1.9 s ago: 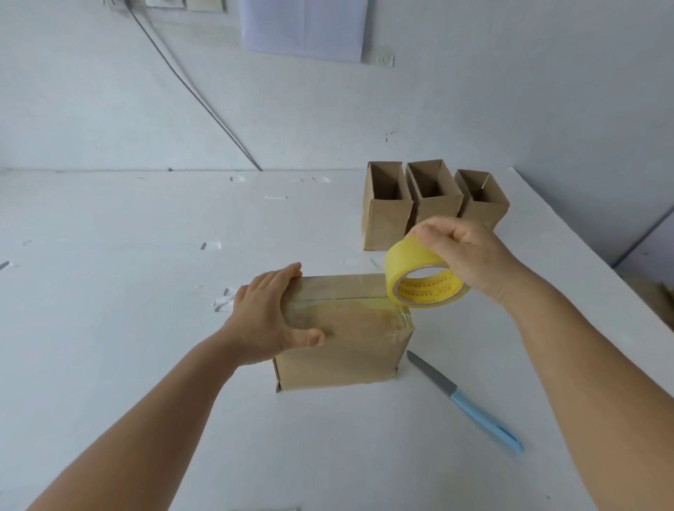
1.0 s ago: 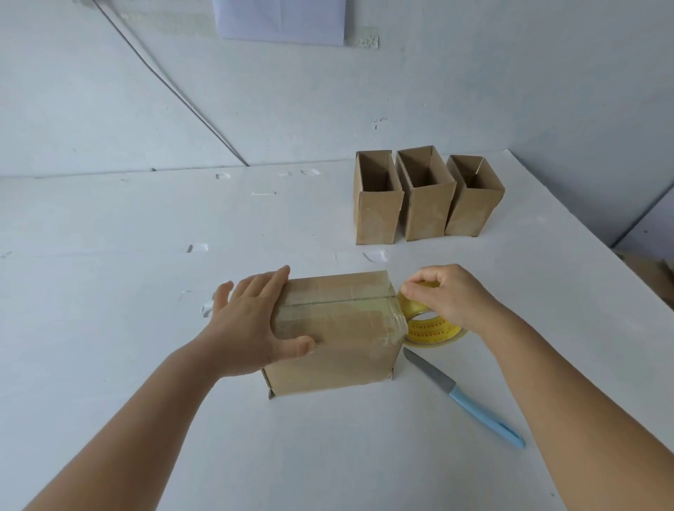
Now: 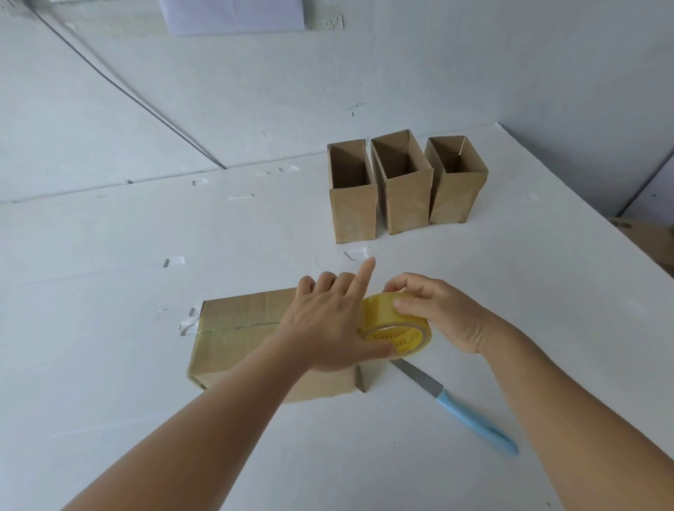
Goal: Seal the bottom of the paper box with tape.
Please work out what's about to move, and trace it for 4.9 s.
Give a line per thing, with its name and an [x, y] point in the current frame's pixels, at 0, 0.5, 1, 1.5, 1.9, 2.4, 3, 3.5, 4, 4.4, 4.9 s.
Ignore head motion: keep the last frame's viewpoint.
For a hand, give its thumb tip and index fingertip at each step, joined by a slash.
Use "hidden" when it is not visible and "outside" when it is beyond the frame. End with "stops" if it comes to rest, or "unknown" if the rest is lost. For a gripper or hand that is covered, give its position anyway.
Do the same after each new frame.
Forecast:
taped brown cardboard box: [272, 343] [284, 352] [297, 359] [294, 366] [299, 368] [298, 370] [297, 368] [297, 369] [298, 370] [299, 362] [281, 359]
yellow tape roll: [394, 325] [418, 330] [405, 324] [409, 326] [418, 316] [425, 306] [430, 296] [426, 285] [429, 282] [419, 238] [340, 236]
blue-handled knife: [452, 405] [452, 405] [452, 405] [452, 405] [452, 405] [429, 394] [437, 379] [436, 400] [429, 390] stops
left hand: [402, 343]/[373, 251] [369, 295]/[377, 267] [384, 306]/[399, 297] [393, 324]/[402, 324] [396, 310]/[404, 308] [397, 305]/[405, 299] [408, 297]/[410, 289] [405, 285]/[407, 277] [409, 294]/[411, 280] [403, 262]/[401, 253] [321, 265]/[321, 250]
right hand: [388, 300]/[379, 299] [395, 293]/[384, 306] [400, 279]/[393, 289] [401, 296]/[409, 296] [424, 365]/[432, 361] [440, 386]/[436, 395] [429, 360]/[410, 328] [430, 395]/[410, 361] [362, 295]/[355, 316] [357, 304]/[351, 316] [343, 311]/[340, 327]

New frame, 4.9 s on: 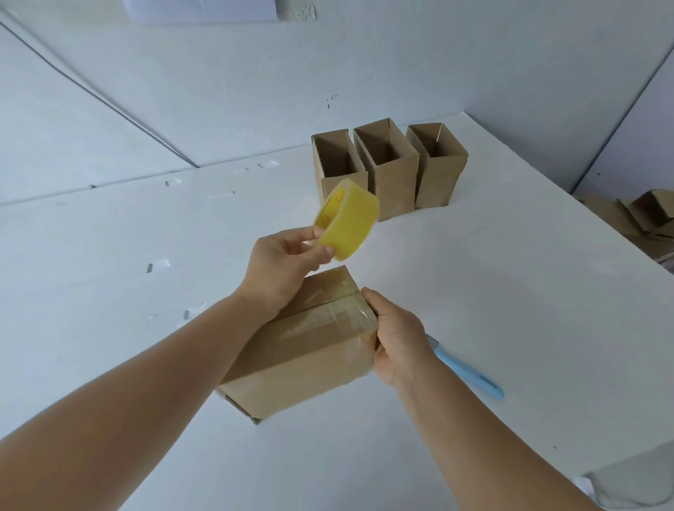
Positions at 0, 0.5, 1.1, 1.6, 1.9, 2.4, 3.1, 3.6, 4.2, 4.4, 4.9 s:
taped brown cardboard box: [301, 345] [295, 347] [328, 351] [328, 351] [328, 351] [328, 351] [328, 351] [328, 351] [328, 351] [327, 356] [312, 360]
yellow tape roll: [347, 219] [338, 213] [306, 200] [359, 210] [365, 206] [389, 225] [413, 266] [404, 282] [400, 288] [404, 294] [390, 289]
left hand: [330, 249]/[328, 235] [324, 243]/[322, 231] [293, 236]/[301, 225] [319, 242]/[315, 249] [322, 238]/[322, 240] [282, 243]/[281, 252] [273, 261]/[274, 265] [279, 276]/[281, 282] [289, 253]/[289, 254] [319, 266]/[302, 256] [376, 293]/[367, 250]
right hand: [354, 293]/[355, 308] [355, 293]/[347, 287] [344, 227]/[332, 236] [377, 187]/[365, 165] [377, 184]/[372, 160] [392, 177]/[379, 183] [386, 241]/[388, 235] [382, 260]/[382, 260] [379, 263]/[380, 266] [382, 266]/[383, 270] [373, 259]/[375, 258]

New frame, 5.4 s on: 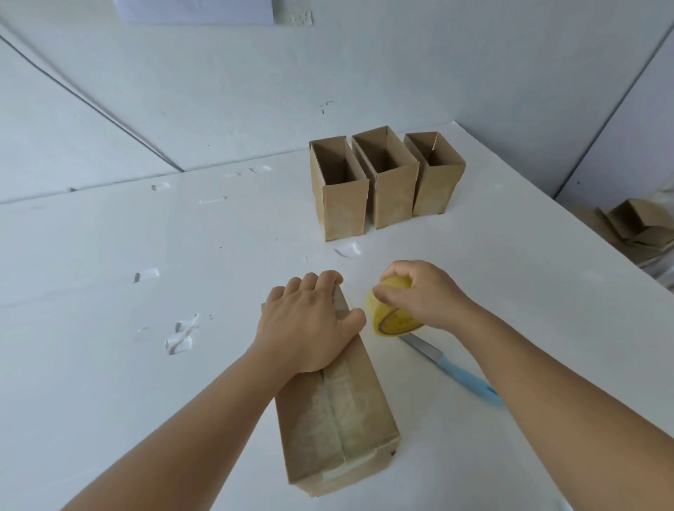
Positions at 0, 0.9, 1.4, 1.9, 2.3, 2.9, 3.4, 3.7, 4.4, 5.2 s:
taped brown cardboard box: [330, 392] [329, 392] [331, 396] [340, 397] [344, 399] [351, 393] [353, 393] [351, 392] [340, 402] [325, 346]
yellow tape roll: [396, 307] [409, 275] [413, 279] [415, 273] [416, 274] [411, 254] [412, 257] [399, 230] [304, 218] [280, 206]
blue-handled knife: [451, 368] [451, 368] [448, 362] [461, 358] [430, 339] [412, 342] [420, 350] [425, 355] stops
left hand: [360, 302]/[343, 269] [386, 292]/[393, 288] [390, 289]/[395, 281] [389, 285]/[396, 277] [392, 285]/[394, 273] [392, 273]/[392, 261] [393, 275]/[390, 261] [384, 258]/[382, 246] [301, 257]/[297, 239] [282, 243]/[285, 226]
right hand: [374, 287]/[378, 284] [407, 262]/[428, 225] [444, 364]/[434, 350] [454, 351]/[448, 357] [438, 328]/[410, 310] [417, 344]/[394, 314] [364, 281]/[355, 302] [355, 301]/[355, 315] [346, 316]/[366, 326] [322, 259]/[324, 240]

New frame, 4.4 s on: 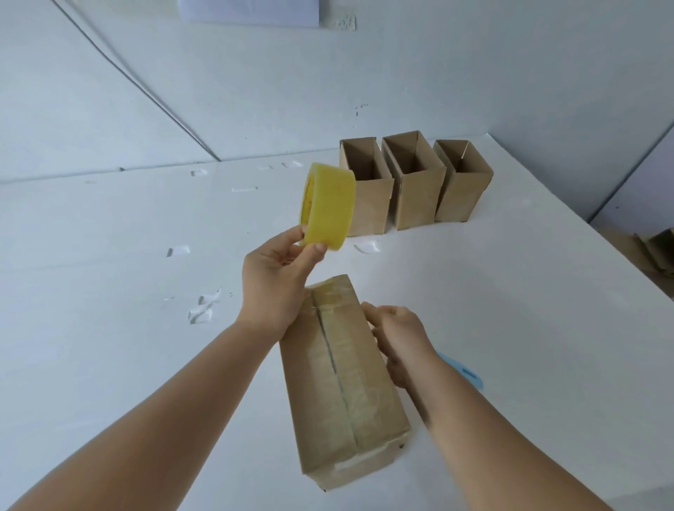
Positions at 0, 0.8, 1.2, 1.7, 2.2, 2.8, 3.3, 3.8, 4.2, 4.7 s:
taped brown cardboard box: [342, 381] [334, 328] [335, 319] stops
yellow tape roll: [327, 206] [306, 193] [351, 190] [376, 242] [406, 269] [430, 299] [420, 313] [413, 328] [408, 326] [408, 328]
left hand: [321, 242]/[319, 226] [305, 228]/[309, 213] [319, 219]/[331, 203] [335, 276]/[335, 281] [307, 301]/[310, 306] [273, 323]/[275, 331] [274, 332]/[276, 337] [300, 331]/[281, 354] [279, 343]/[268, 324] [317, 401]/[298, 325]
right hand: [357, 305]/[375, 316] [340, 247]/[344, 231] [363, 171]/[355, 173] [418, 227]/[383, 196] [420, 220]/[401, 226] [400, 281]/[397, 274] [397, 293]/[394, 288] [389, 307]/[388, 307] stops

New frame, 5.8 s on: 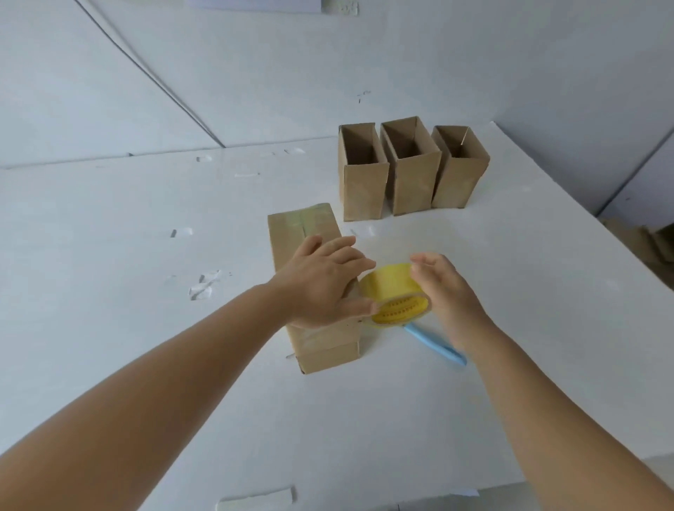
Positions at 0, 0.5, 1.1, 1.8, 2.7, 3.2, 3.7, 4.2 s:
yellow tape roll: [395, 294] [413, 305] [423, 285] [431, 270] [429, 261] [431, 264] [429, 248] [431, 249]
blue-handled knife: [423, 337] [423, 337] [423, 337] [423, 337] [450, 352] [438, 318] [433, 345] hidden
left hand: [382, 302]/[378, 258] [376, 290]/[377, 256] [405, 297]/[410, 293] [409, 273]/[412, 270] [408, 264]/[411, 261] [409, 270]/[410, 263] [407, 257]/[413, 252] [410, 257]/[411, 251]
right hand: [403, 262]/[402, 259] [400, 286]/[407, 280] [404, 271]/[417, 255] [414, 309]/[464, 273] [447, 351]/[443, 355] [444, 308]/[414, 272] [421, 334]/[394, 318] [387, 285]/[372, 297]

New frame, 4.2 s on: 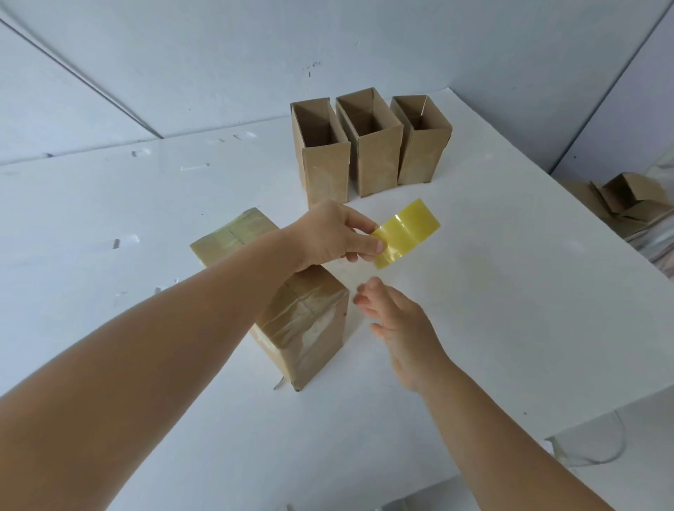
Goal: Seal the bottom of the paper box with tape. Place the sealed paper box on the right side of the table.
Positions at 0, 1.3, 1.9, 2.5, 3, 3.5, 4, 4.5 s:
yellow tape roll: [405, 233] [316, 187] [306, 186] [321, 179] [359, 202] [409, 261] [429, 291] [429, 291]
left hand: [385, 244]/[384, 237] [303, 220]/[300, 209] [295, 218]/[293, 207] [305, 214]/[312, 207] [348, 217]/[337, 215] [336, 321]/[329, 272] [297, 307]/[246, 253] [267, 311]/[255, 284]
right hand: [363, 279]/[348, 291] [329, 270]/[323, 289] [346, 281]/[315, 268] [314, 221]/[313, 205] [349, 196]/[351, 218] [402, 268]/[404, 271] [281, 288]/[305, 251] [312, 279]/[287, 266]

